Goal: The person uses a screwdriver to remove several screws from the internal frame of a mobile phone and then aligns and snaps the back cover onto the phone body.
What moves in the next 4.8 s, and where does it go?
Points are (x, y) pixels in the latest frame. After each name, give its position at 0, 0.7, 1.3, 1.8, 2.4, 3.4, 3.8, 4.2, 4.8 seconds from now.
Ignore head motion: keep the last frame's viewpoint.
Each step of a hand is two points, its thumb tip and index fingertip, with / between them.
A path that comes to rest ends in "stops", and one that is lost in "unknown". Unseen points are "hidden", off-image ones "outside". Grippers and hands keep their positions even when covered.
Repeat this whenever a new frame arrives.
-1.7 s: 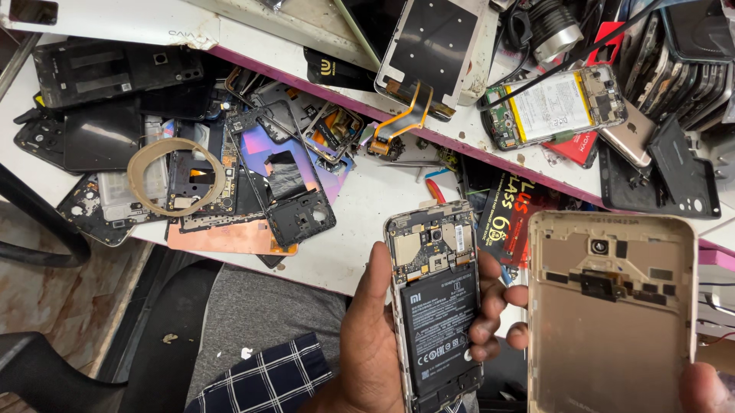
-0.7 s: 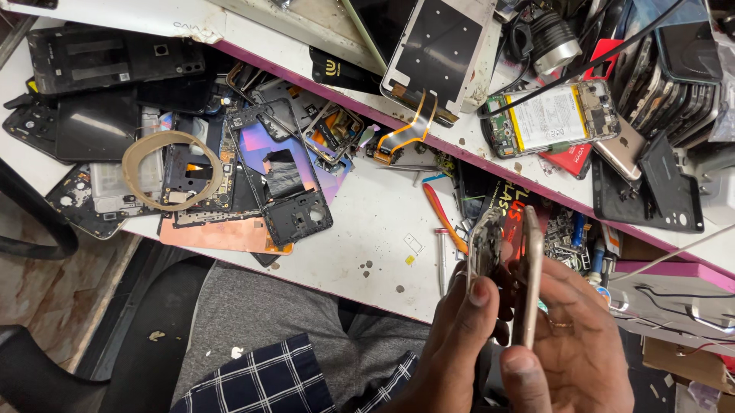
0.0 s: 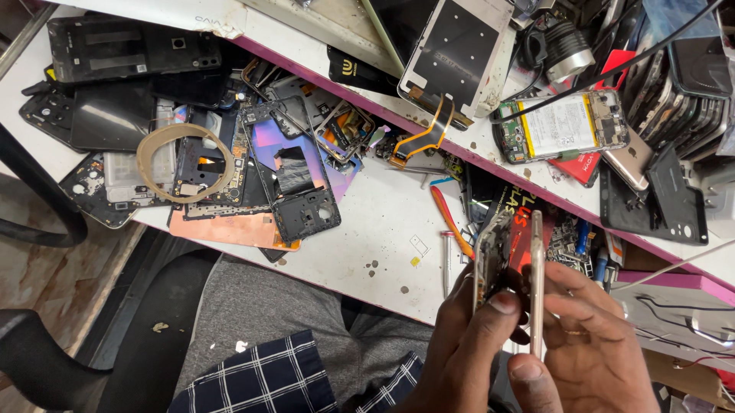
phone body with black Mi battery: (488, 293) (499, 309) (495, 297) (498, 293) (502, 292) (501, 290) (494, 287) (479, 293) (474, 299)
gold phone back cover: (536, 301) (532, 306) (518, 296) (535, 291) (542, 285) (527, 288) (524, 291) (519, 298) (513, 305)
left hand: (511, 336)/(517, 281) (469, 278)/(487, 269) (487, 305)/(513, 277) (507, 310)/(520, 259) (519, 298)/(516, 244) (501, 285)/(516, 242) (502, 298)/(517, 252) (516, 332)/(493, 272) (488, 313)/(490, 261)
right hand: (520, 350)/(549, 294) (509, 328)/(538, 293) (508, 325)/(534, 288) (532, 334)/(540, 283) (543, 333)/(548, 273) (525, 333)/(532, 278) (524, 337)/(534, 279) (523, 337)/(532, 285) (506, 354)/(525, 287)

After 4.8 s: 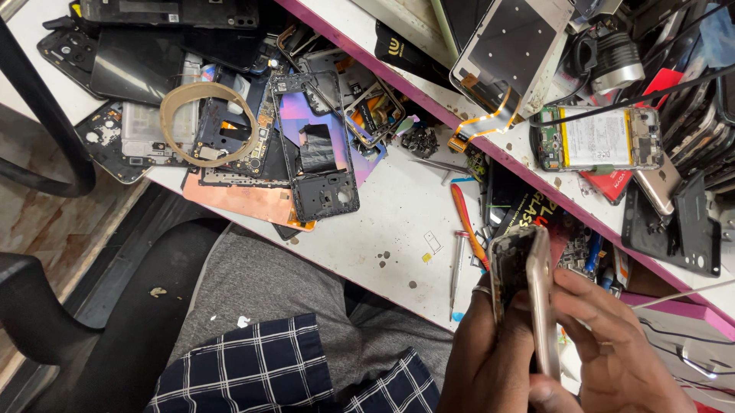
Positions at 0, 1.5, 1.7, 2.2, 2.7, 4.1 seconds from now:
phone body with black Mi battery: (511, 304) (477, 330) (480, 332) (481, 330) (482, 334) (387, 287)
gold phone back cover: (543, 315) (538, 348) (544, 350) (537, 350) (541, 356) (492, 289)
small fingerprint sensor with flex cable: hidden (544, 313) (549, 319) (563, 331) (579, 360) hidden
left hand: (527, 320)/(532, 268) (520, 358)/(528, 304) (526, 360)/(532, 306) (523, 358)/(533, 307) (522, 369)/(538, 315) (395, 270)/(416, 249)
right hand: (529, 365)/(559, 300) (536, 333)/(570, 295) (541, 336)/(585, 310) (543, 338)/(586, 352) (564, 358)/(651, 361) (511, 290)/(509, 294)

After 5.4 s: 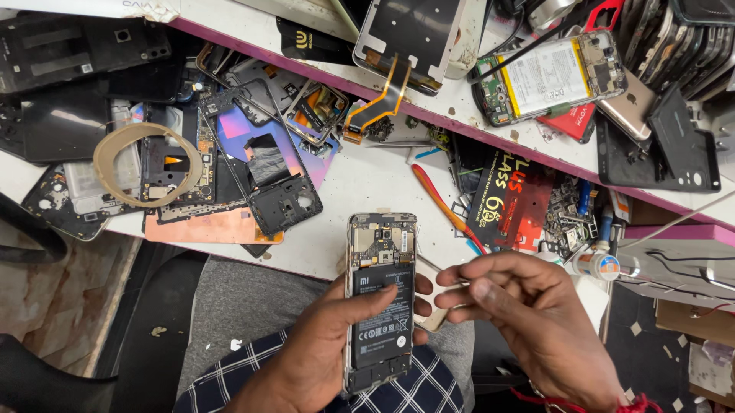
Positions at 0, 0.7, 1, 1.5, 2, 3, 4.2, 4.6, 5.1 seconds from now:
phone body with black Mi battery: (380, 302) (383, 313) (408, 332) (425, 331) (430, 328) (426, 326) (446, 334) (450, 335) (457, 332)
small fingerprint sensor with flex cable: (462, 282) (435, 292) (427, 310) (441, 309) (446, 306) hidden hidden hidden hidden
left hand: (387, 288)/(407, 272) (384, 295)/(419, 285) (405, 333)/(427, 301) (430, 335)/(427, 291) (435, 337)/(427, 295) (436, 337)/(427, 305) (453, 341)/(458, 293) (459, 335)/(460, 283) (470, 343)/(467, 292)
right hand: (482, 283)/(463, 272) (455, 296)/(445, 286) (444, 321)/(436, 298) (457, 316)/(449, 291) (461, 313)/(450, 294) (458, 316)/(435, 297) (463, 311)/(483, 241) (462, 314)/(480, 241) (457, 308)/(488, 248)

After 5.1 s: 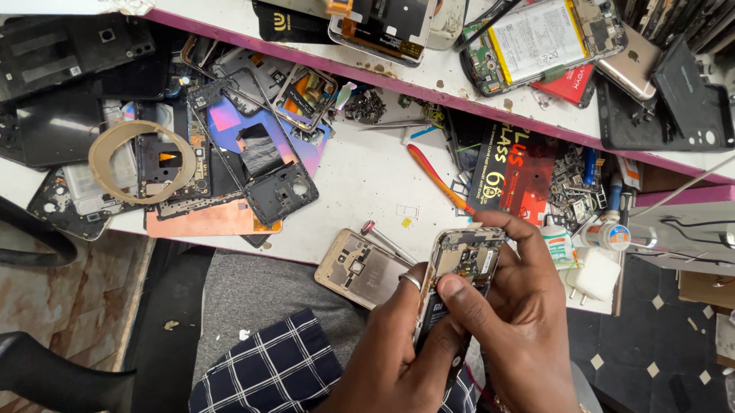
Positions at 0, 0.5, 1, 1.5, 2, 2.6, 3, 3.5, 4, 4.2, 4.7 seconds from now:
phone body with black Mi battery: (450, 304) (421, 304) (274, 248) (291, 259) (292, 261) (296, 262) (305, 266) (347, 271) (362, 261) (366, 257) (395, 250)
gold phone back cover: (365, 273) (365, 273) (369, 275) (388, 249) (391, 248) (401, 234) (425, 234) (456, 229) (403, 258) (394, 250) (387, 248)
small silver screwdriver with pink cap: (392, 244) (392, 244) (392, 244) (413, 209) (430, 202) stops
left hand: (462, 314)/(461, 264) (424, 296)/(431, 250) (273, 233)/(285, 196) (288, 245)/(300, 211) (290, 246)/(302, 213) (291, 247)/(305, 211) (300, 253)/(314, 216) (324, 244)/(362, 208) (313, 238)/(385, 212) (317, 240)/(395, 215) (308, 243)/(404, 212)
right hand: (449, 281)/(480, 218) (506, 234)/(487, 211) (385, 288)/(402, 253) (398, 263)/(424, 233) (392, 264)/(433, 234) (407, 255)/(435, 255) (433, 251)/(442, 231) (517, 209)/(445, 203) (386, 299)/(432, 217) (370, 290)/(425, 212) (370, 288)/(408, 222)

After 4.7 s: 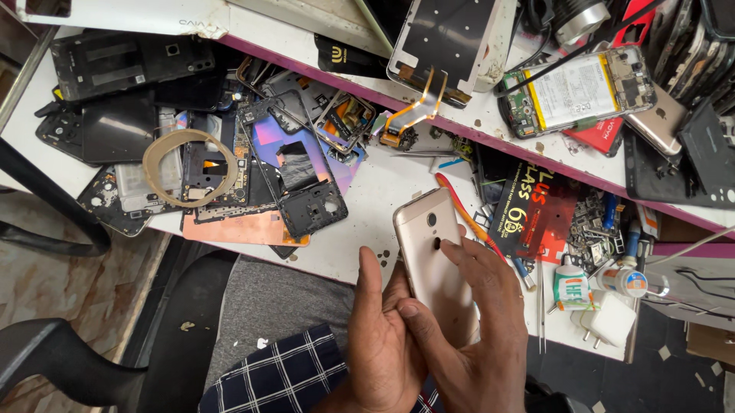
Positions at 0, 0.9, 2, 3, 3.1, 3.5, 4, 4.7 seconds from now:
phone body with black Mi battery: (434, 273) (423, 271) (418, 272) (430, 270) (429, 271) (432, 272) (418, 254) (401, 244)
gold phone back cover: (439, 271) (428, 270) (425, 272) (435, 264) (434, 265) (438, 266) (424, 248) (408, 242)
left hand: (353, 257)/(443, 237) (360, 250)/(436, 230) (379, 237)/(430, 220) (397, 240)/(432, 218) (399, 240)/(437, 218) (425, 251)/(438, 226) (433, 250)/(423, 207) (403, 205)/(418, 195)
right hand: (406, 307)/(450, 247) (412, 316)/(462, 244) (432, 313)/(433, 249) (431, 324)/(439, 260) (429, 327)/(439, 262) (428, 328)/(443, 272) (430, 332)/(426, 264) (440, 292)/(439, 271)

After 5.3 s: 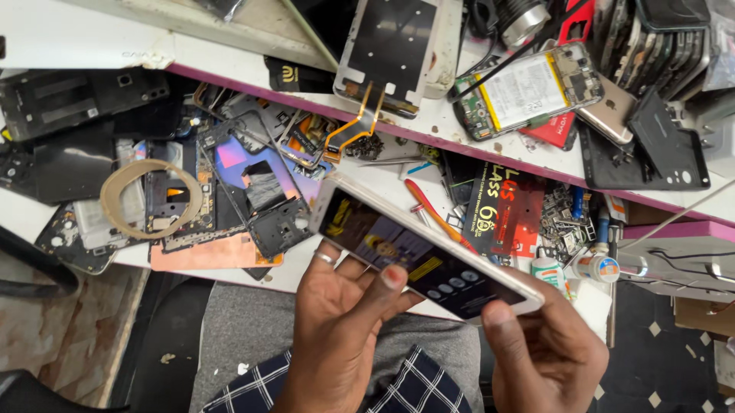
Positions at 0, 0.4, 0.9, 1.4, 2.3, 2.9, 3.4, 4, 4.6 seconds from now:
phone body with black Mi battery: (419, 252) (417, 264) (430, 285) (450, 293) (460, 303) (457, 318) (453, 333) (450, 333) (446, 333)
gold phone back cover: (431, 234) (427, 251) (440, 267) (455, 280) (465, 293) (457, 310) (455, 325) (451, 326) (449, 329)
left hand: (401, 268)/(376, 216) (403, 280)/(373, 230) (323, 264)/(331, 238) (331, 275)/(354, 250) (359, 290)/(372, 270) (406, 322)/(390, 311) (425, 351)/(414, 328) (424, 339)/(413, 327) (432, 347)/(427, 315)
right hand: (496, 304)/(501, 267) (514, 302)/(502, 281) (549, 301)/(510, 278) (559, 304)/(517, 278) (573, 313)/(532, 288) (559, 321)/(523, 300) (543, 329)/(505, 312) (518, 329)/(495, 315) (510, 343)/(464, 313)

